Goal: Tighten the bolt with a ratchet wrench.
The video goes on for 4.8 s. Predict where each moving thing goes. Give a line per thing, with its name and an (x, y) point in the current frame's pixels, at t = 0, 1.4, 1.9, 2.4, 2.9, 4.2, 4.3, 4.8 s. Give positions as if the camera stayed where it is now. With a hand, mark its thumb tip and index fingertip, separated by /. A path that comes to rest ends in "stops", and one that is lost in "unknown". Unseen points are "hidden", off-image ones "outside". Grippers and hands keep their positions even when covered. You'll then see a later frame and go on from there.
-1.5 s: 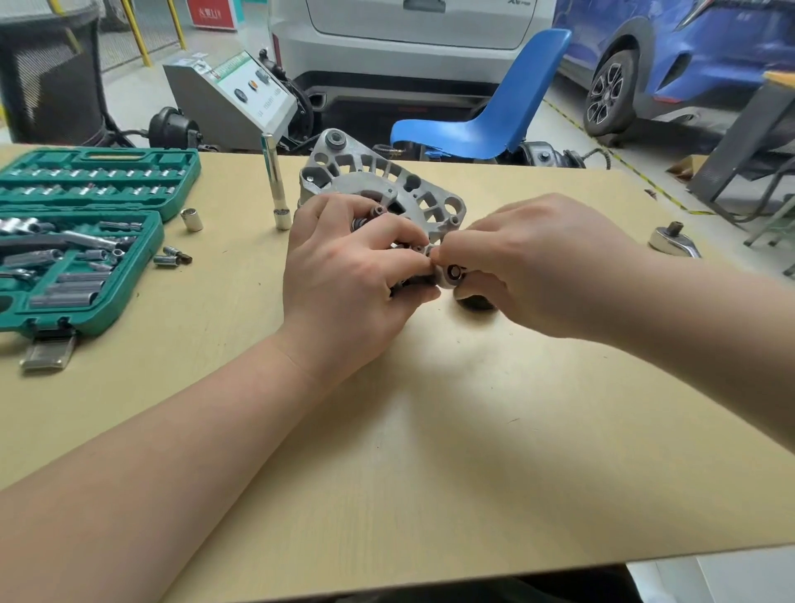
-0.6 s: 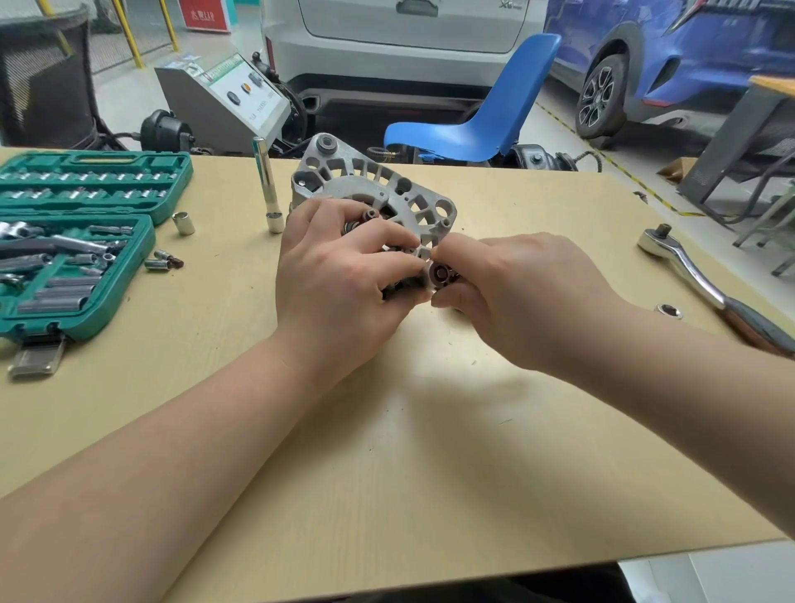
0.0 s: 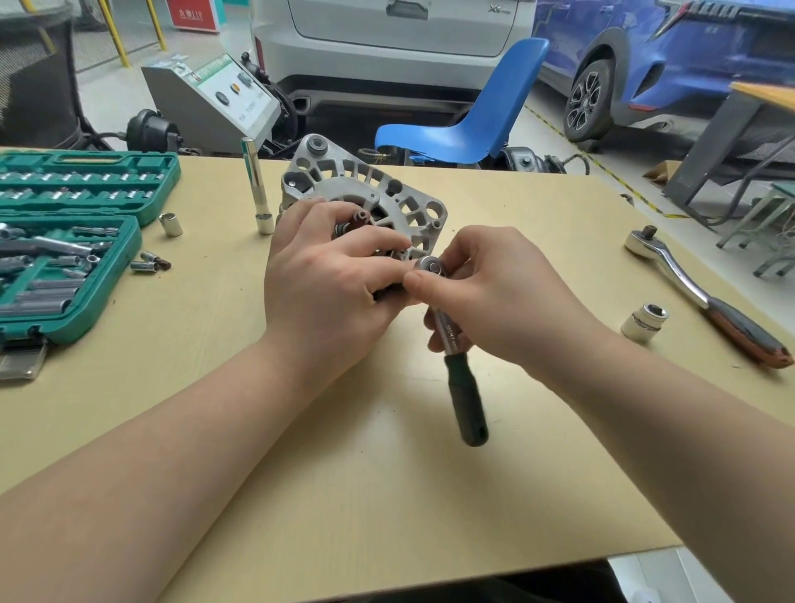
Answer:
silver alternator: (366, 210) (365, 229) (361, 232) (334, 238) (335, 226) (321, 231) stops
small ratchet wrench with dark green handle: (453, 351) (443, 266) (455, 344) (448, 285) (398, 277) (386, 259) (387, 261) (403, 305)
left hand: (419, 264)/(408, 262) (387, 294)/(365, 210) (392, 298)/(366, 207) (325, 326)/(310, 163) (353, 303)/(307, 165) (349, 301)/(299, 167) (352, 300)/(300, 168) (357, 295)/(298, 166)
right hand: (409, 274)/(439, 280) (436, 276)/(445, 262) (400, 279)/(436, 276) (394, 287)/(383, 251) (357, 282)/(360, 256) (359, 280)/(342, 260) (356, 283)/(349, 261) (330, 276)/(364, 264)

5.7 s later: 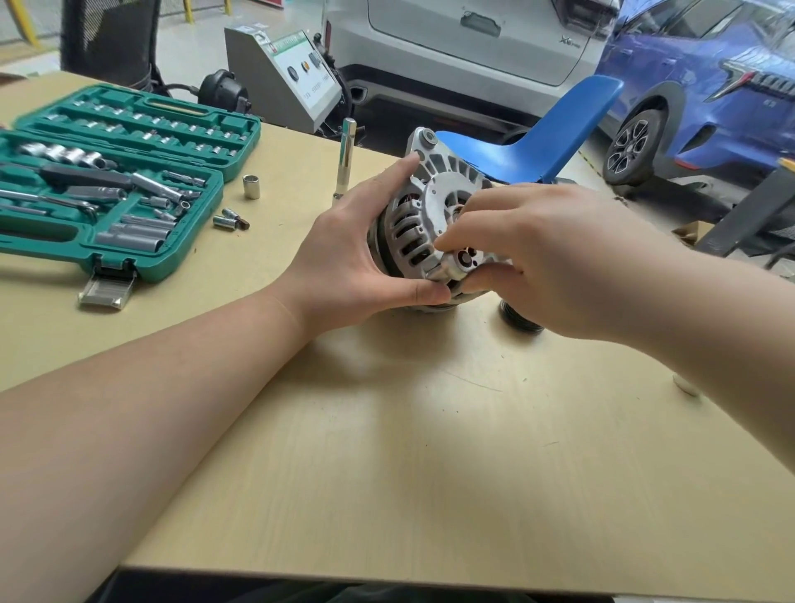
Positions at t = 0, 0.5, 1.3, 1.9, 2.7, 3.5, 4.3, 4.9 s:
silver alternator: (424, 220) (425, 220) (455, 222) (444, 229) (434, 220) (485, 264) (445, 264) (440, 263)
small ratchet wrench with dark green handle: (478, 259) (459, 265) (587, 271) stops
left hand: (443, 292)/(416, 158) (439, 295)/(416, 162) (441, 275)/(400, 163) (392, 185)/(421, 204) (394, 214)/(403, 203) (418, 201)/(428, 200) (418, 226)/(403, 179) (434, 276)/(432, 181)
right hand: (468, 266)/(443, 245) (474, 255)/(453, 245) (572, 286)/(566, 264) (511, 215)/(513, 199) (484, 225)/(482, 219) (567, 232)/(517, 224) (524, 191)/(454, 206) (557, 201)/(540, 199)

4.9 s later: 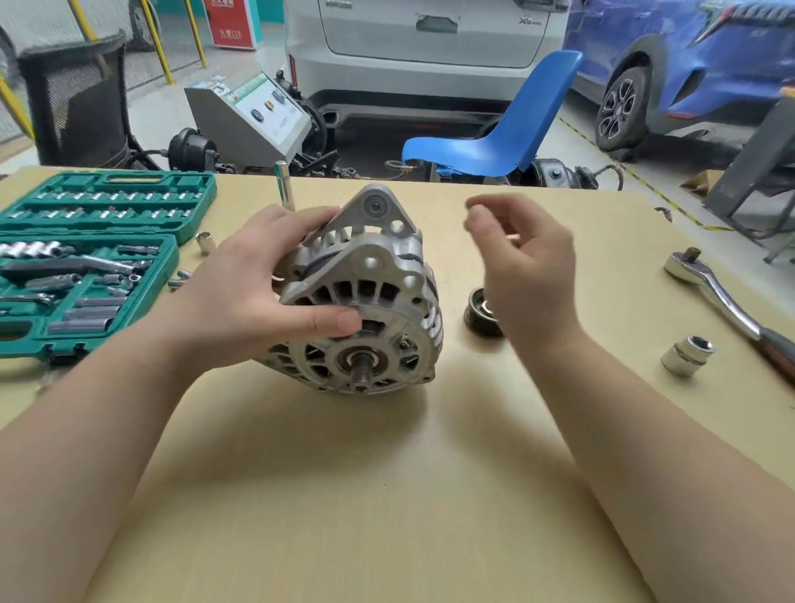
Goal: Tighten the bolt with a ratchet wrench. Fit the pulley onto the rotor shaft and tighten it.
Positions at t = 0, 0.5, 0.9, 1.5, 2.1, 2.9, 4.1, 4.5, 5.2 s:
silver alternator: (364, 298) (346, 307) (345, 301) (347, 304) (345, 307) (369, 294) (371, 290) (369, 292) (388, 273)
black grooved pulley: (484, 313) (487, 310) (459, 307) (459, 307) (458, 306) (477, 295) (469, 293) (445, 299) (425, 305)
silver pulley nut: (491, 307) (491, 307) (459, 300) (483, 262) hidden hidden hidden hidden hidden
left hand: (349, 317)/(349, 215) (314, 236)/(323, 231) (306, 221)/(326, 226) (303, 231)/(320, 234) (314, 275)/(339, 278) (335, 247)/(349, 235) (319, 232)/(371, 247) (328, 240)/(360, 246) unknown
right hand: (479, 210)/(465, 210) (475, 313)/(484, 291) (451, 289)/(463, 302) (481, 265)/(487, 269) (447, 319)/(443, 292) (479, 274)/(467, 284) (473, 288)/(470, 266) (460, 312)/(453, 272) (429, 307)/(427, 305)

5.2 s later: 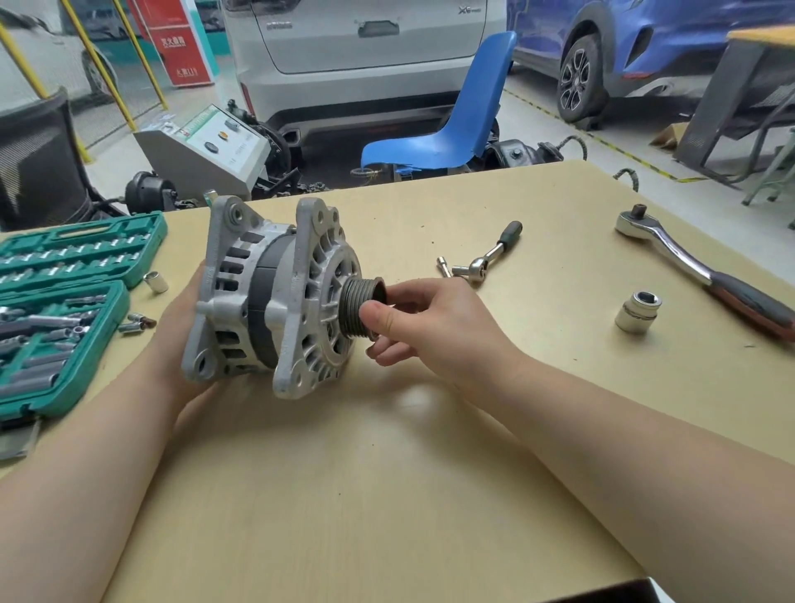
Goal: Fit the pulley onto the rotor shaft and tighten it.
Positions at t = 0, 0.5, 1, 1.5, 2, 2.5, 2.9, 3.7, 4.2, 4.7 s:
silver alternator: (309, 283) (315, 265) (313, 224) (311, 262) (309, 265) (310, 265) (306, 263) (298, 268) stops
silver pulley nut: hidden hidden (433, 291) (430, 304) (389, 290) (384, 295) stops
right hand: (360, 309)/(367, 308) (346, 308)/(370, 301) (435, 275)/(440, 258) (426, 298)/(426, 297) (393, 295)/(393, 285) (383, 294)/(384, 300) (386, 289)/(383, 307) (379, 308)/(386, 313) (385, 310)/(390, 299) (378, 297)/(392, 321)

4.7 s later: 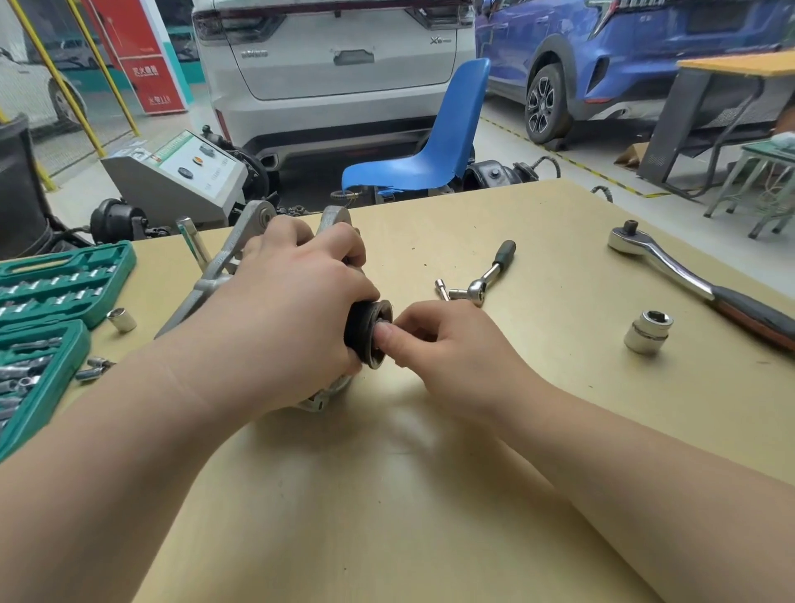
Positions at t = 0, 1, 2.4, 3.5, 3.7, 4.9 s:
right hand: (377, 329)/(393, 355) (382, 343)/(385, 326) (394, 337)/(382, 327) (382, 353)/(387, 334) (378, 345)/(383, 336) (377, 329)/(387, 358)

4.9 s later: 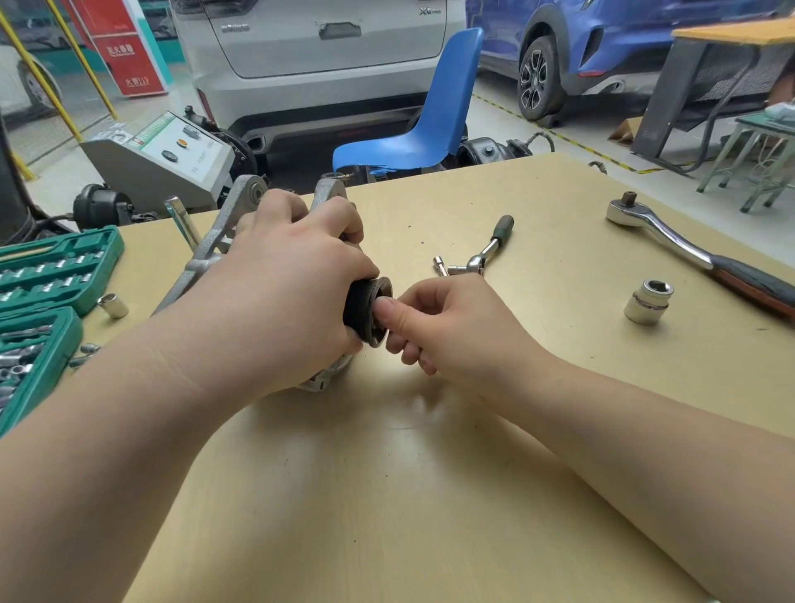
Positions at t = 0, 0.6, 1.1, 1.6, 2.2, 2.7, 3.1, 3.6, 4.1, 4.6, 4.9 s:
right hand: (378, 304)/(389, 334) (379, 329)/(390, 319) (381, 303)/(395, 311) (382, 326)/(394, 311) (378, 321)/(385, 309) (379, 311)/(391, 320) (378, 319)/(387, 323) (381, 327)/(390, 316) (378, 327)/(382, 311) (382, 311)/(386, 312) (379, 304)/(389, 308)

